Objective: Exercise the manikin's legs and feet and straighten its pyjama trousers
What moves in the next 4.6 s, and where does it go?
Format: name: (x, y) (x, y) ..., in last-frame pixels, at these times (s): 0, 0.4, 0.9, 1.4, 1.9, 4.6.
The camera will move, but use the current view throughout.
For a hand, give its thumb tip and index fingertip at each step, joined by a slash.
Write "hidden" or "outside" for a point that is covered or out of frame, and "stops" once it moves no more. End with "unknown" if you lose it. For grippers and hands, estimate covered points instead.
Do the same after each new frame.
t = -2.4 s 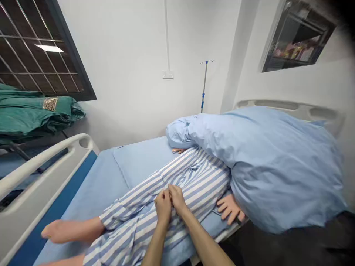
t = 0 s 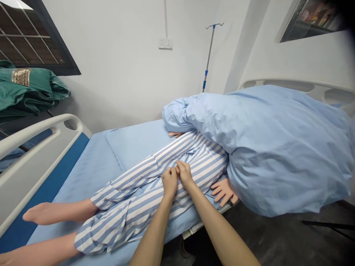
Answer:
manikin leg in striped pyjamas: (115, 189) (115, 189) (115, 189) (115, 189) (115, 189) (129, 184)
left hand: (174, 169)/(175, 177) (176, 170)/(174, 178) (177, 170)/(174, 178) (177, 168)/(175, 175) (184, 158)/(185, 166) (10, 262)/(32, 250)
right hand: (177, 162)/(181, 171) (184, 150)/(188, 160) (186, 156)/(190, 164) (186, 157)/(190, 164) (187, 156)/(190, 164) (165, 169)/(173, 169)

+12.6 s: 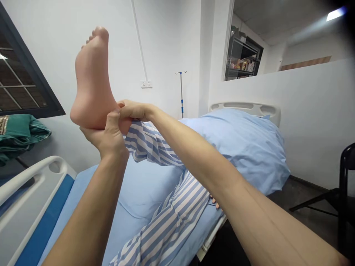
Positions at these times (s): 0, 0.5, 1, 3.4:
manikin leg in striped pyjamas: (145, 140) (131, 155) (126, 164) (118, 231)
manikin leg in striped pyjamas: (155, 236) (155, 236) (155, 236) (126, 216)
left hand: (119, 113)/(98, 110) (102, 136)/(87, 132) (88, 158)/(78, 152) (35, 257)/(33, 225)
right hand: (113, 118)/(114, 123) (98, 138)/(104, 139) (88, 161)/(89, 157) (30, 251)/(48, 214)

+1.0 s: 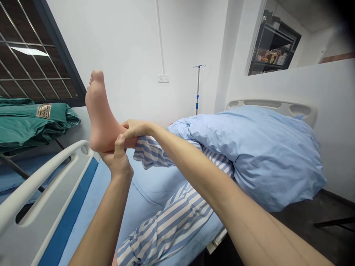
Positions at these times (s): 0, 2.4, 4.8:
manikin leg in striped pyjamas: (149, 151) (140, 209) (140, 209)
manikin leg in striped pyjamas: (153, 233) (153, 202) hidden
left hand: (121, 141)/(112, 135) (96, 210)/(93, 185) unknown
right hand: (120, 143)/(120, 140) (90, 206)/(97, 181) unknown

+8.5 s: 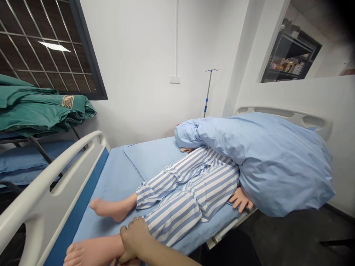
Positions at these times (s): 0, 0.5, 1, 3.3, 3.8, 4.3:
manikin leg in striped pyjamas: (164, 222) (165, 209) (209, 159) hidden (172, 188) (212, 142)
right hand: (112, 258)/(115, 246) (108, 258)/(116, 233) unknown

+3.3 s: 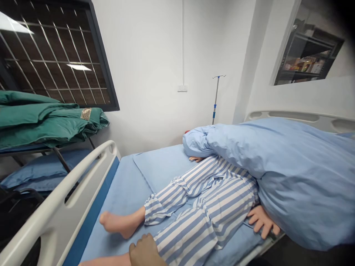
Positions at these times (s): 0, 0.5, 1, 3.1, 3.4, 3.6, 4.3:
manikin leg in striped pyjamas: hidden (183, 207) (228, 164) (175, 243) stops

